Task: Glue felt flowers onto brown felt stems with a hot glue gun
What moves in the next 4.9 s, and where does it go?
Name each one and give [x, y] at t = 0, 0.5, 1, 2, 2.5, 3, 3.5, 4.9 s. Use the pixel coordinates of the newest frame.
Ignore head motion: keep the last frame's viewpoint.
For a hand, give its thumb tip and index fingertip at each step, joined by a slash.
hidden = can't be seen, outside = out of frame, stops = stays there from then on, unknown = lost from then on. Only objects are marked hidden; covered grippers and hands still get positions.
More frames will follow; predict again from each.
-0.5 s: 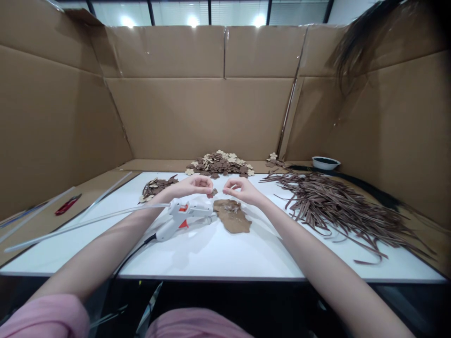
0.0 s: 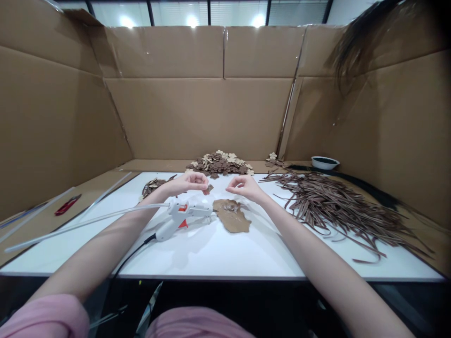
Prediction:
right hand: [225, 190]/[230, 190] [224, 185]/[227, 186] [219, 193]/[224, 194] [223, 192]/[223, 186] [226, 180]/[226, 181] [225, 194]/[227, 181] [223, 188]/[224, 180] [235, 186]/[237, 184]

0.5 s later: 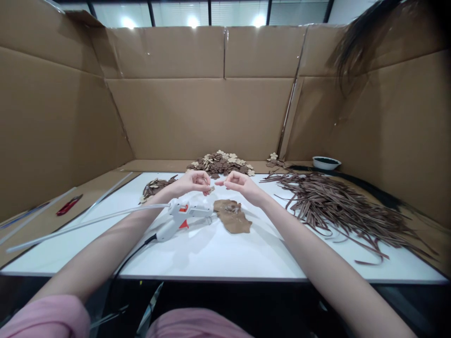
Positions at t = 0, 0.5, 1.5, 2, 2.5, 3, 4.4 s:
right hand: [224, 185]/[228, 186] [220, 193]/[225, 194] [223, 192]/[224, 186] [227, 180]/[227, 181] [226, 194]/[227, 181] [224, 188]/[224, 180] [236, 186]/[237, 184]

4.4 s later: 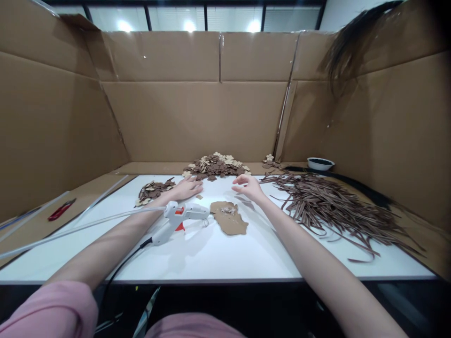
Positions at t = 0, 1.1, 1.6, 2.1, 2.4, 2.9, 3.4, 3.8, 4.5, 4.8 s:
brown felt stem: hidden hidden [284, 202] [233, 190] [218, 187] [212, 192] [210, 188] [210, 195] [211, 197] [209, 198]
left hand: [203, 189]/[203, 185] [199, 185]/[200, 187] [194, 189]/[195, 189] [204, 185]/[210, 181] [204, 185]/[205, 188] [202, 185]/[203, 189] [204, 189]/[205, 191] [205, 185]/[205, 187] stops
right hand: [232, 188]/[234, 185] [256, 186]/[258, 183] [290, 205]/[288, 202] [221, 188]/[225, 189] [208, 189]/[211, 189] [211, 194]/[211, 193] [210, 183]/[213, 184] [204, 190]/[214, 184] [204, 193]/[211, 186] [202, 194]/[210, 187]

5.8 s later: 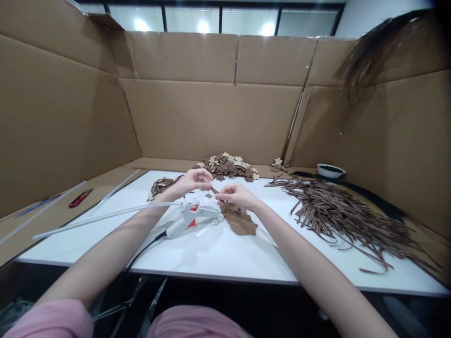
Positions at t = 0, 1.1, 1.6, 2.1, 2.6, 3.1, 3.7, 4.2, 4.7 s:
cream felt flower: hidden hidden hidden hidden [206, 188] [213, 185] [220, 183] stops
brown felt stem: [218, 194] [221, 198] [222, 198] [220, 197] [222, 197] [223, 197] stops
left hand: [213, 186]/[212, 181] [217, 190]/[215, 184] [217, 192]/[216, 185] [214, 188]/[213, 184] [206, 188]/[207, 189] [213, 187]/[212, 182] [218, 186]/[219, 181] stops

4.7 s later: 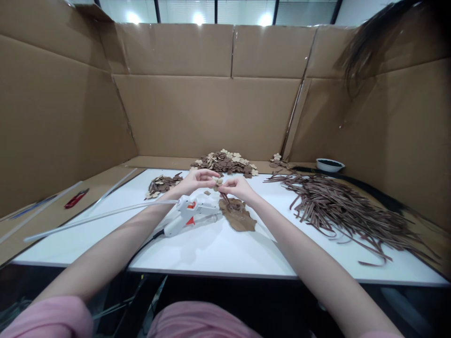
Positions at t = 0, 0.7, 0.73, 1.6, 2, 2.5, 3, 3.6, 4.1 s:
right hand: [216, 190]/[220, 194] [215, 192]/[218, 194] [215, 193]/[218, 194] [217, 196]/[218, 193] [216, 193]/[216, 194] [215, 194]/[218, 196] [214, 195]/[219, 197] [215, 196]/[218, 196] [215, 190]/[216, 179]

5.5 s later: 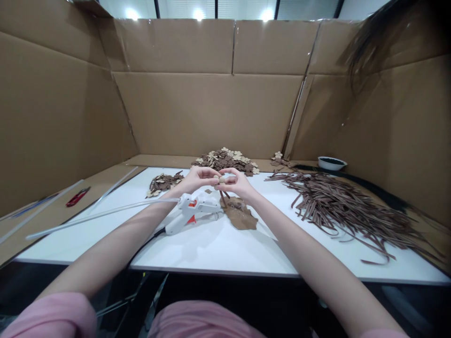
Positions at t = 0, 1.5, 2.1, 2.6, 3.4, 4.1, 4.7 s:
cream felt flower: [221, 179] [217, 177] [220, 180] [217, 179] [219, 179] [232, 173] [245, 178]
brown felt stem: [224, 195] [218, 191] [223, 197] [224, 195] [225, 196] [237, 188] [250, 195]
left hand: [219, 181]/[221, 178] [217, 178]/[216, 175] [220, 182]/[220, 179] [216, 174]/[216, 177] [219, 181]/[220, 176] [180, 181]/[181, 177] [192, 223]/[193, 217]
right hand: [217, 189]/[220, 174] [217, 192]/[219, 179] [216, 190]/[218, 177] [217, 189]/[220, 177] [217, 190]/[220, 178] [230, 181]/[234, 176] [247, 189]/[248, 182]

